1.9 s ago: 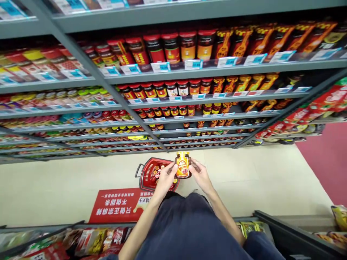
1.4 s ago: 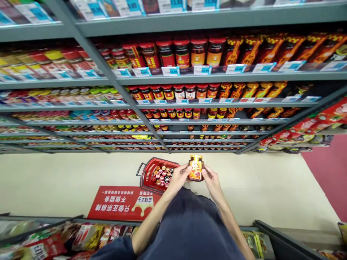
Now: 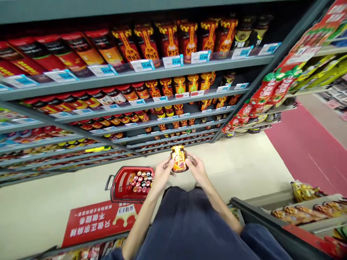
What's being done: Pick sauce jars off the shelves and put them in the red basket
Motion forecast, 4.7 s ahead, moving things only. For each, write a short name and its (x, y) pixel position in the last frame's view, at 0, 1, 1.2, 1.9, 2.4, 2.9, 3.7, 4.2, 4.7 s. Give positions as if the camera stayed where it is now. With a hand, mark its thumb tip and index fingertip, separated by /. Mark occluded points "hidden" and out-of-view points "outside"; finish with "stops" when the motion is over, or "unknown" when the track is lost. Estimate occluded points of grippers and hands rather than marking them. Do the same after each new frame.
dark sauce jar with orange label and lid: (179, 159) (193, 152) (193, 155) (213, 145) (210, 144) (199, 126) (195, 107) stops
left hand: (174, 159)/(175, 155) (191, 155)/(190, 148) (190, 157)/(190, 151) (214, 147)/(209, 143) (209, 144)/(204, 141) (200, 128)/(198, 122) (201, 110)/(195, 102) (198, 107)/(191, 99) (197, 106)/(191, 100)
right hand: (184, 159)/(183, 153) (200, 156)/(198, 148) (199, 158)/(197, 149) (223, 147)/(215, 140) (217, 144)/(212, 140) (201, 127)/(199, 117) (196, 110)/(196, 100) (197, 110)/(198, 99) (203, 136)/(201, 129)

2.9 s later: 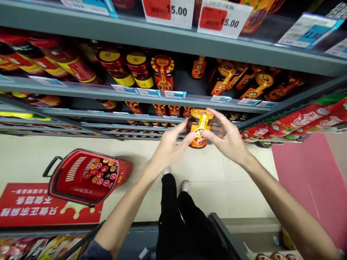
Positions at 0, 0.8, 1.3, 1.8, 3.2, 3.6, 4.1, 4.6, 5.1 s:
dark sauce jar with orange label and lid: (200, 128) (204, 76) (201, 72) (201, 75) (203, 77) stops
left hand: (200, 135)/(199, 119) (217, 88)/(208, 61) (213, 80)/(200, 51) (209, 80)/(200, 64) (194, 98)/(192, 97) (219, 97)/(216, 95) (217, 98)/(217, 96) (219, 94)/(217, 96) (216, 94)/(215, 95)
right hand: (204, 134)/(207, 107) (203, 87)/(212, 58) (206, 87)/(219, 57) (202, 149)/(203, 135) (229, 99)/(230, 92) (233, 97)/(231, 94) (232, 96)/(231, 97) (232, 97)/(230, 98) (230, 95)/(228, 97)

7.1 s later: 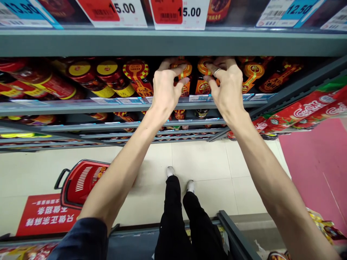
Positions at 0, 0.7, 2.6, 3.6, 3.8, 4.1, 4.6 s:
left hand: (194, 78)/(188, 65) (195, 80)/(182, 56) (95, 246)/(104, 244) outside unknown
right hand: (203, 73)/(204, 66) (211, 79)/(216, 58) (107, 198)/(110, 193) outside unknown

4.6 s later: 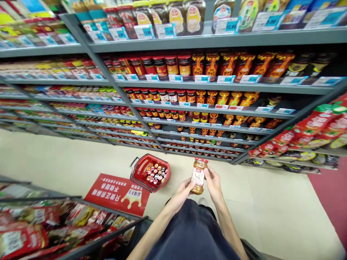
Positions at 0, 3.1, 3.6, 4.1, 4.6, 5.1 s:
red-lidded sauce jar with white label: (199, 176) (152, 183) (152, 183) (153, 166) (157, 164) (161, 180)
right hand: (203, 167)/(200, 164) (153, 176)/(160, 172) (153, 176)/(160, 173) (153, 161)/(160, 156) (157, 159)/(161, 155) (162, 174)/(164, 171)

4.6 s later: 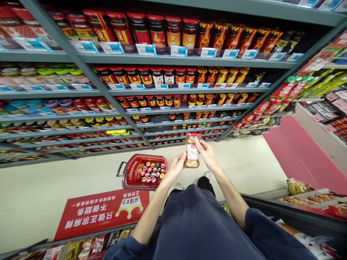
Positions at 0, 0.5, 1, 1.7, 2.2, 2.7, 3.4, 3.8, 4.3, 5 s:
red-lidded sauce jar with white label: (192, 150) (195, 166) (196, 165) (228, 150) (230, 136) (224, 128) (225, 125) (227, 124) (224, 125) (228, 119)
left hand: (187, 153)/(193, 154) (193, 167)/(197, 170) (196, 166)/(200, 167) (229, 148)/(226, 149) (229, 135)/(226, 133) (224, 129)/(223, 126) (227, 124)/(224, 121) (229, 124)/(226, 120) (224, 125)/(222, 124) (226, 124)/(224, 119)
right hand: (196, 144)/(192, 140) (197, 160)/(194, 157) (200, 160)/(197, 156) (232, 144)/(229, 142) (232, 134)/(229, 131) (226, 129)/(224, 124) (226, 125)/(225, 119) (228, 124)/(227, 118) (224, 128)/(224, 121) (227, 123)/(228, 115)

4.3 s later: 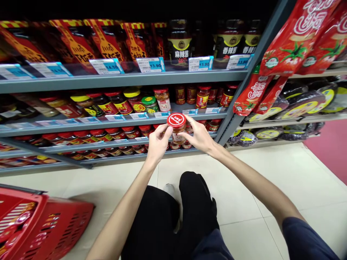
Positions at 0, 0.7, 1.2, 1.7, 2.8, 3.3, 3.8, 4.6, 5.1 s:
red-lidded sauce jar with white label: (177, 127) (183, 108) (180, 97) (174, 99) stops
left hand: (172, 127)/(176, 124) (176, 121)/(174, 108) (171, 107)/(171, 98) (169, 107)/(169, 101) unknown
right hand: (178, 135)/(179, 113) (181, 118)/(186, 95) (179, 106)/(185, 81) (175, 105)/(179, 86) (174, 104)/(177, 90) (174, 104)/(177, 92) (173, 103)/(177, 92) (168, 112)/(168, 113) (168, 112)/(166, 112)

